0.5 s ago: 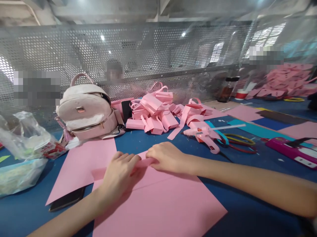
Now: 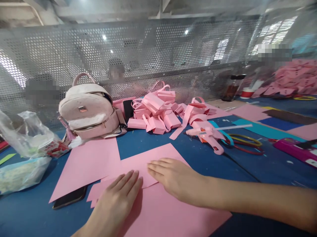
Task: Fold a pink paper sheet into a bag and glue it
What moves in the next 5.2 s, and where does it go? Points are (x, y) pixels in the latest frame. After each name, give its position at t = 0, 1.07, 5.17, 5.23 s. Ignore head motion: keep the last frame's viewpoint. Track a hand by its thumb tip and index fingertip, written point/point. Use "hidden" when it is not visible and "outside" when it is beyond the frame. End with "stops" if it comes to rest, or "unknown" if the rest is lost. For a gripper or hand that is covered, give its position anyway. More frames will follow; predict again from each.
creased pink paper sheet: (145, 178) (138, 180) (148, 170) (149, 170)
left hand: (131, 189)/(142, 178) (112, 217)/(119, 189) (120, 194)/(129, 184) (122, 190)/(131, 180)
right hand: (160, 180)/(147, 172) (163, 206)/(144, 177) (182, 169)/(173, 149) (180, 169)/(171, 151)

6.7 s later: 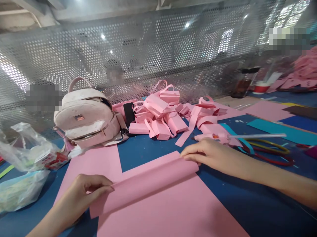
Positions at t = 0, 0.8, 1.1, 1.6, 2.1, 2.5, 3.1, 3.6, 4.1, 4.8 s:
creased pink paper sheet: (149, 183) (145, 188) (138, 197) (136, 181) (145, 178) (148, 179) (159, 179) (150, 175) (148, 170) (147, 189)
left hand: (116, 186)/(115, 194) (106, 199)/(114, 194) (119, 216)/(138, 192) (143, 185)/(151, 173) (140, 166)/(143, 163) (148, 176)/(149, 155) (152, 176)/(146, 155) (133, 157)/(134, 158) (126, 154)/(129, 164) (123, 161)/(125, 160)
right hand: (183, 156)/(184, 164) (193, 157)/(187, 167) (184, 153)/(176, 160) (170, 183)/(148, 172) (165, 177)/(152, 172) (159, 191)/(151, 158) (166, 189)/(153, 172) (167, 159)/(159, 152) (167, 153)/(161, 152) (167, 159)/(164, 160)

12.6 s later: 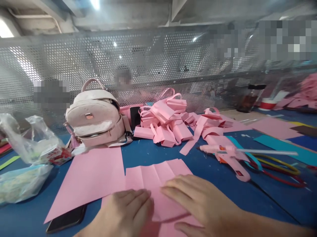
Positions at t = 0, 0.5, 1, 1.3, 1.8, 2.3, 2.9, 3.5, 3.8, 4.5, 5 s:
creased pink paper sheet: (157, 192) (170, 161) (170, 182) (170, 189) (164, 186) (164, 183) (164, 184) (164, 184) (163, 183) (161, 186) (161, 192)
left hand: (147, 209)/(152, 202) (159, 211)/(169, 189) (182, 236)/(201, 223) (144, 160)/(143, 156) (146, 166)/(132, 185) (148, 168)/(130, 187) (146, 169)/(131, 187) (147, 169)/(131, 187) (145, 167)/(131, 185) (141, 164)/(128, 180) (141, 171)/(127, 188)
right hand: (177, 227)/(163, 194) (174, 169)/(165, 158) (183, 196)/(165, 170) (185, 197)/(164, 167) (176, 184)/(167, 167) (175, 181)/(164, 166) (176, 181)/(164, 165) (177, 184)/(165, 165) (175, 174)/(166, 166) (175, 169)/(187, 181) (174, 173)/(188, 184)

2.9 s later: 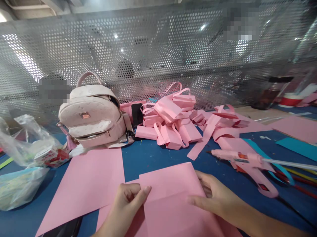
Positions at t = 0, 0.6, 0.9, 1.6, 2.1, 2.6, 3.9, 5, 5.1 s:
creased pink paper sheet: (171, 201) (171, 202) (169, 201) (167, 204) (167, 214) (165, 210) (166, 212) (164, 206) (163, 206)
left hand: (149, 182)/(131, 202) (149, 182)/(131, 202) (148, 180)/(130, 200) (142, 175)/(127, 193) (142, 184)/(126, 204) (143, 184)/(125, 203) (141, 182)/(125, 201) (137, 177)/(122, 196) (135, 175)/(122, 194)
right hand: (187, 202)/(170, 174) (187, 205)/(171, 175) (185, 190)/(172, 176) (186, 185)/(200, 198) (184, 191)/(201, 202) (183, 182)/(197, 190) (187, 182)/(206, 202) (184, 193)/(214, 215) (184, 193)/(211, 219)

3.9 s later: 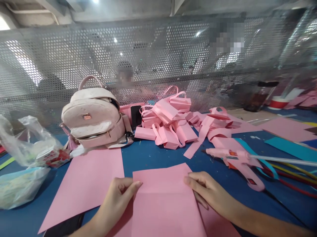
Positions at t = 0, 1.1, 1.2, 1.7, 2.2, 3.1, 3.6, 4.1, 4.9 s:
creased pink paper sheet: (163, 204) (162, 199) (161, 198) (159, 196) (156, 194) (154, 189) (152, 186) (148, 183) (145, 182)
left hand: (141, 178)/(126, 196) (137, 173)/(123, 192) (135, 172)/(123, 190) (134, 169)/(121, 188) (128, 164)/(117, 182) (128, 160)/(114, 178) (125, 159)/(112, 175) (117, 153)/(106, 173) (117, 154)/(108, 171)
right hand: (182, 176)/(200, 195) (179, 185)/(207, 205) (179, 186)/(204, 210) (177, 191)/(204, 210) (178, 190)/(202, 213) (174, 197)/(202, 210) (175, 191)/(202, 215) (175, 193)/(196, 205) (180, 201)/(199, 211)

